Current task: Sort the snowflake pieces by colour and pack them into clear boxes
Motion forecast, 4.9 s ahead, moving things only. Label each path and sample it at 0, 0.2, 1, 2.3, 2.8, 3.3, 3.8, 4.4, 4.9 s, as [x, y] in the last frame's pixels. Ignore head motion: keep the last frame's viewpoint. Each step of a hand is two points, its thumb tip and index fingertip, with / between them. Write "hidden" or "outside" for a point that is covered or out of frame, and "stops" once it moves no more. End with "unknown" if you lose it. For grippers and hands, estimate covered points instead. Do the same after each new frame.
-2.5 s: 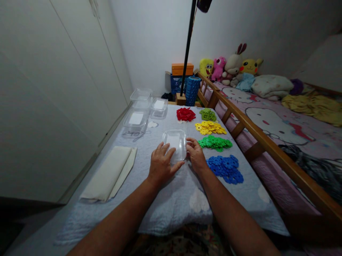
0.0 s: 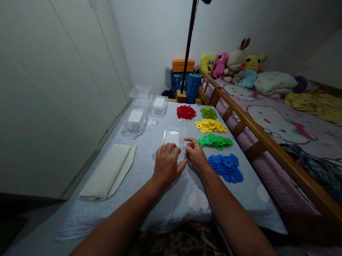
clear plastic box lid with white label: [173, 142] [173, 142] [146, 139] [149, 145] stops
pile of blue snowflake pieces: [226, 167] [226, 167] [226, 167] [226, 167] [226, 167] [226, 167] [221, 166] [208, 166] [200, 162]
left hand: [185, 160]/[181, 154] [184, 159]/[181, 156] [137, 133]/[137, 138] [157, 148]/[157, 144] [162, 151]/[161, 147] [163, 153]/[162, 148] [164, 154]/[164, 150] [162, 154]/[163, 150] [159, 154]/[160, 150]
right hand: [185, 147]/[185, 140] [185, 148]/[184, 141] [186, 147]/[187, 138] [194, 144]/[190, 141] [194, 148]/[188, 143] [216, 152]/[215, 147] [212, 162]/[216, 154] [196, 164]/[199, 156] [187, 160]/[189, 152]

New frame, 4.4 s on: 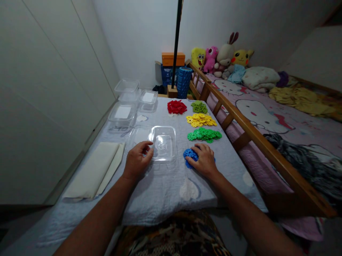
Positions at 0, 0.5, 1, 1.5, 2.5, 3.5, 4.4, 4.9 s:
pile of blue snowflake pieces: [197, 158] [189, 155] stops
blue snowflake piece: hidden hidden hidden [175, 151] [163, 147] [162, 150] [162, 150] hidden
blue snowflake piece: hidden hidden hidden hidden hidden [174, 150] [163, 148] [163, 149]
left hand: [152, 149]/[153, 145] [149, 150]/[150, 146] [147, 150]/[150, 146] [145, 152]/[147, 146] [148, 147]/[149, 143] stops
right hand: [187, 157]/[190, 150] [178, 154]/[180, 146] [183, 152]/[181, 142] [181, 151]/[180, 141] [164, 152]/[162, 148] [174, 154]/[174, 148] [165, 146]/[163, 148] [171, 143]/[169, 143]

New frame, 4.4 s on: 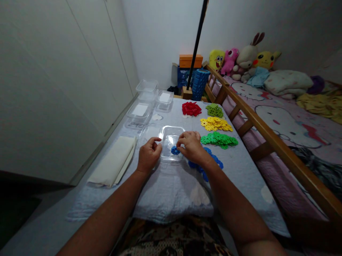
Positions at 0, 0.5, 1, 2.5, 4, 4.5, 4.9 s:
blue snowflake piece: hidden hidden hidden hidden [183, 144] [168, 153] [167, 154]
right hand: [178, 147]/[177, 149] [185, 144]/[182, 144] [202, 159]/[199, 152] [174, 147]/[170, 147] [186, 142]/[183, 142] [170, 148]/[168, 151] [190, 138]/[187, 138]

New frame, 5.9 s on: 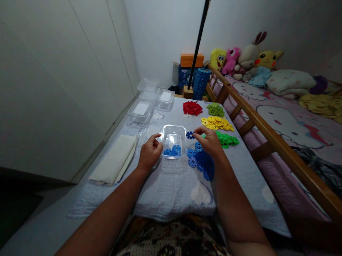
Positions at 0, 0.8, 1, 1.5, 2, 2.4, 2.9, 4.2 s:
blue snowflake piece: [190, 135] [177, 149] [177, 149] [177, 149] [177, 149] [177, 149] hidden hidden
blue snowflake piece: hidden hidden hidden [201, 151] [199, 151] [187, 144] [172, 147] [171, 148]
right hand: [193, 135]/[191, 136] [183, 142]/[180, 142] [194, 139]/[191, 139] [201, 159]/[199, 153] [201, 152]/[198, 151] [188, 142]/[186, 143] [175, 142]/[172, 142] [201, 141]/[198, 140]

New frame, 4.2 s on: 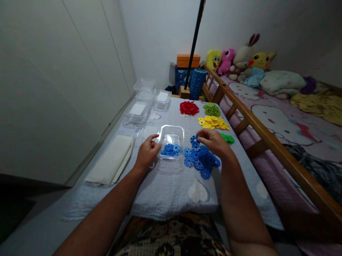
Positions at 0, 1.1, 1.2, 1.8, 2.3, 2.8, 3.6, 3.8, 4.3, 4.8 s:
blue snowflake piece: [194, 140] [173, 148] [173, 148] hidden hidden hidden hidden hidden hidden hidden
blue snowflake piece: hidden hidden [195, 145] [194, 144] [174, 143] [169, 147] hidden hidden hidden hidden
blue snowflake piece: hidden hidden hidden hidden hidden hidden [187, 152] [189, 150] [173, 147] [172, 147]
right hand: [197, 140]/[195, 139] [198, 134]/[195, 134] [199, 137]/[197, 138] [195, 144]/[195, 141] [177, 140]/[175, 140] [175, 141]/[171, 142] [188, 151]/[188, 150] [189, 149]/[192, 149] [176, 146]/[176, 146] [179, 146]/[177, 147]

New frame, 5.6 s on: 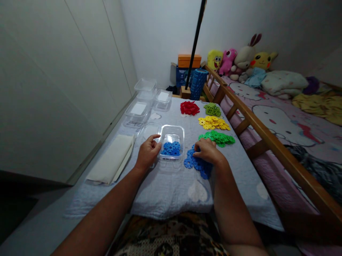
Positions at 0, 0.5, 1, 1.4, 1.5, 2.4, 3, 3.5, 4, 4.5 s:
blue snowflake piece: [193, 153] [191, 140] [174, 145] [176, 147] [176, 147] [176, 147] hidden hidden hidden hidden
blue snowflake piece: hidden hidden hidden hidden hidden [195, 147] [173, 142] [167, 147] stops
right hand: [195, 155]/[195, 153] [191, 139]/[195, 141] [176, 142]/[175, 143] [182, 139]/[179, 140] [187, 137]/[185, 138] [196, 145]/[195, 145] [178, 141]/[176, 141] [174, 144]/[172, 144] [192, 149]/[191, 147] [190, 153]/[191, 151]

